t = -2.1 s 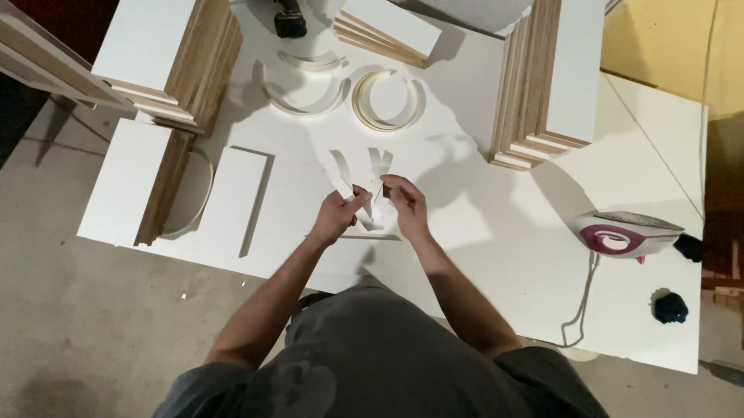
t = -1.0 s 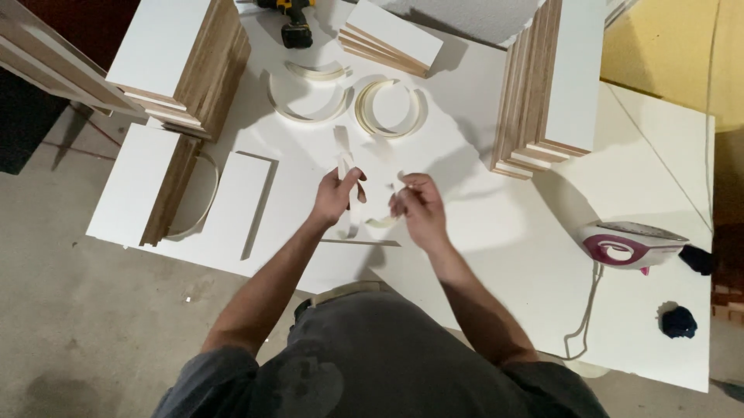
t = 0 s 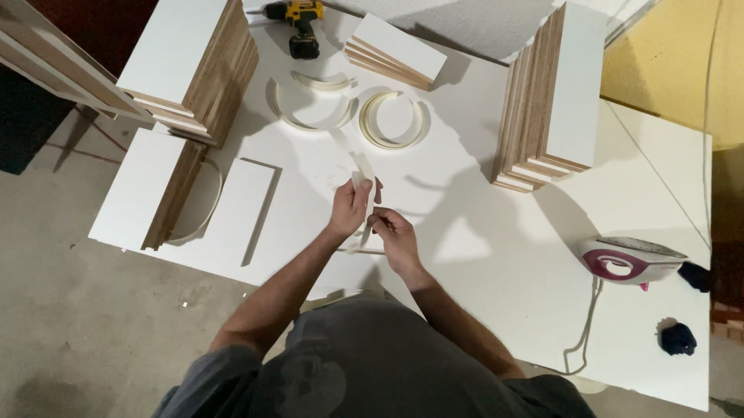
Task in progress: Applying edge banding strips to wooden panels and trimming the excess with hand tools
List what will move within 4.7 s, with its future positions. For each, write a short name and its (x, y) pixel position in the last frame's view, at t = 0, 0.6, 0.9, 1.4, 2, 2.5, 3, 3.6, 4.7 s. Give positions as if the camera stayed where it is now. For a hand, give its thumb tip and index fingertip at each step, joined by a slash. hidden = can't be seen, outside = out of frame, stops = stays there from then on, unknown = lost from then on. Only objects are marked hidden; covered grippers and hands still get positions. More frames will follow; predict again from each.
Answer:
bundle of white edge banding strips: (365, 186) (372, 192) (319, 198) (289, 215) (343, 205) (358, 203) (363, 240) (380, 237) (387, 208)
left hand: (368, 178)/(378, 189) (389, 199)/(377, 187) (334, 205)/(334, 208) (302, 219)/(304, 216) (338, 204)/(355, 217) (376, 207)/(378, 216) (380, 245)/(368, 241) (394, 249)/(386, 247) (387, 224)/(391, 219)
right hand: (373, 220)/(369, 215) (378, 201)/(381, 197) (347, 285)/(346, 277) (350, 310)/(357, 300) (363, 237)/(360, 242) (373, 236)/(370, 232) (372, 209)/(377, 190) (363, 211)/(382, 193) (376, 207)/(385, 184)

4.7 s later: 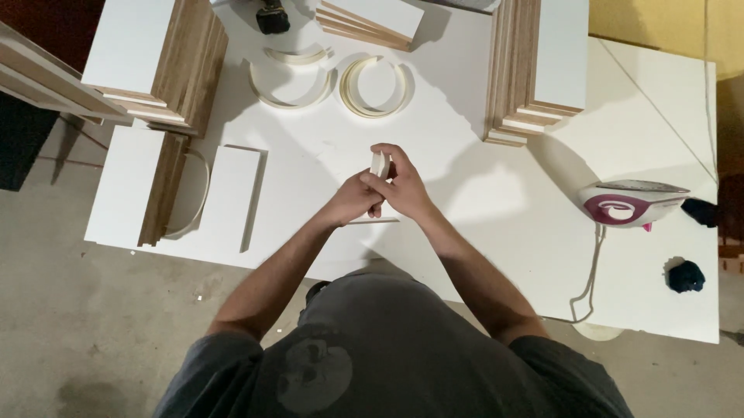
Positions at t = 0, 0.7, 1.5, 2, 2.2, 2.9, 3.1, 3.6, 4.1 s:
bundle of white edge banding strips: (379, 176) (340, 171) (336, 165) (344, 166) (342, 150) (401, 169) (400, 189) (436, 178) (426, 165)
small white panel: (363, 240) (363, 240) (363, 240) (363, 240) (363, 240) (363, 240) (358, 237) (343, 128) outside
left hand: (381, 194)/(384, 188) (345, 133)/(339, 129) (335, 138)/(331, 146) (338, 138)/(333, 148) (353, 139)/(358, 149) (377, 203)/(375, 195) (343, 256)/(338, 214) (317, 158)/(316, 111) (353, 15)/outside
right hand: (367, 177)/(373, 152) (361, 201)/(367, 195) (369, 191)/(378, 165) (367, 186)/(373, 167) (388, 173)/(380, 159) (397, 177)/(386, 175) (406, 202)/(403, 200) (427, 185)/(425, 177) (417, 173)/(416, 167)

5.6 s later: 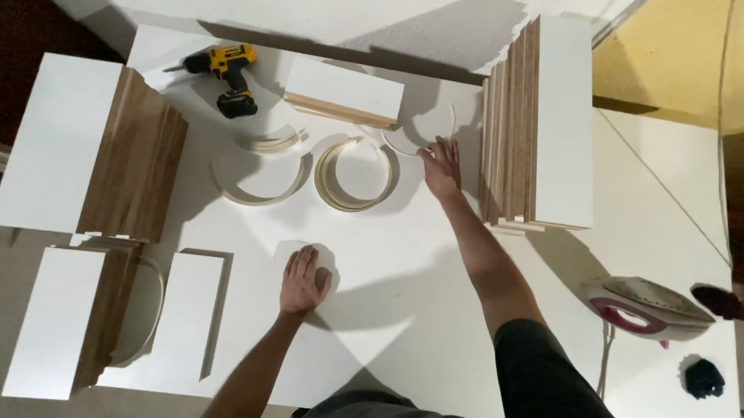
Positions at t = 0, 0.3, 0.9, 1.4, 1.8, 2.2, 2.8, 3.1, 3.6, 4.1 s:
bundle of white edge banding strips: (428, 151) (400, 134) (395, 137) stops
round coil of edge banding: (353, 174) (353, 174) (347, 175) (439, 231) (487, 214) stops
short curved edge banding strips: (272, 145) (272, 145) (272, 145) (272, 145) (272, 145) (272, 145) (272, 145) (270, 147) (223, 139) (213, 144)
left hand: (331, 275)/(317, 252) (330, 275)/(317, 252) (325, 276)/(310, 254) (327, 276)/(311, 255) (326, 276)/(311, 254) (322, 276)/(308, 253) (262, 215)/(266, 206) (264, 158)/(269, 143) (222, 144)/(222, 141) (261, 208)/(265, 198)
right hand: (424, 157)/(420, 155) (412, 135)/(405, 125) (342, 217)/(343, 205) (434, 256)/(434, 251) (450, 256)/(449, 252) (360, 251)/(364, 256) (353, 252)/(357, 261) (358, 251)/(360, 259) stops

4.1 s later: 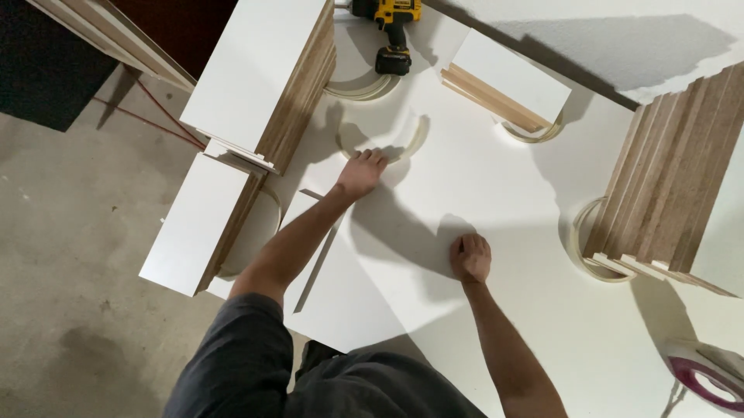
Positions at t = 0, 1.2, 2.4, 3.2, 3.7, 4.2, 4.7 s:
semicircular edge banding strips: (379, 160) (361, 162) stops
long thin arc of edge banding: (278, 221) (266, 235) (289, 241) (278, 283) stops
flat white rectangular panel: (298, 238) (298, 238) (275, 249) (267, 257) stops
left hand: (379, 169)/(383, 160) (262, 254)/(261, 247) (288, 255)/(263, 245) (422, 356)/(415, 306) outside/(523, 400) (542, 404)/(543, 398) outside
right hand: (461, 238)/(462, 244) (456, 232)/(460, 241) (415, 295)/(420, 298) (433, 313)/(393, 304) (530, 377)/(490, 337) outside/(539, 412) (491, 397)/(483, 393)

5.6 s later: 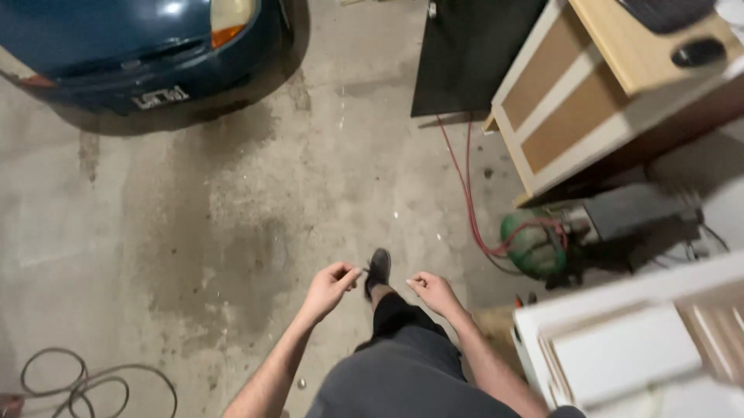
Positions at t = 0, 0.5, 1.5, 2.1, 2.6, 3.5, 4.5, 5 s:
black and silver hand sander: hidden hidden outside outside outside outside outside (304, 39)
teal block edge trimmer: hidden hidden hidden hidden outside outside outside (308, 38)
teal T-shaped end cutter: hidden hidden hidden hidden hidden outside outside (358, 9)
left hand: (358, 272)/(356, 279) (298, 81)/(298, 92) outside outside outside outside outside (351, 29)/(353, 33)
right hand: (409, 284)/(411, 286) (368, 76)/(371, 82) outside outside outside outside outside (309, 30)/(307, 34)

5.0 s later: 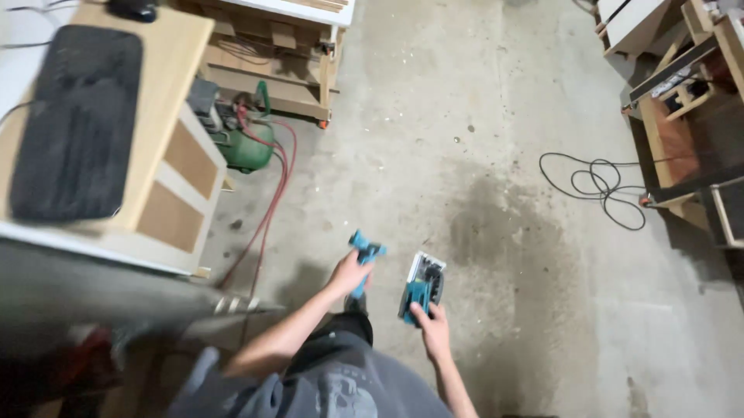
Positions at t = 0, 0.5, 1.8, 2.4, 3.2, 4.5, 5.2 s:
black and silver hand sander: (425, 281) (463, 119) outside outside outside stops
teal block edge trimmer: (415, 301) (456, 137) outside outside outside outside outside
teal T-shaped end cutter: (364, 260) (422, 69) outside stops
left hand: (371, 268)/(369, 267) (421, 91)/(417, 93) outside outside outside outside outside
right hand: (413, 307)/(413, 314) (455, 136)/(451, 144) outside outside outside outside outside

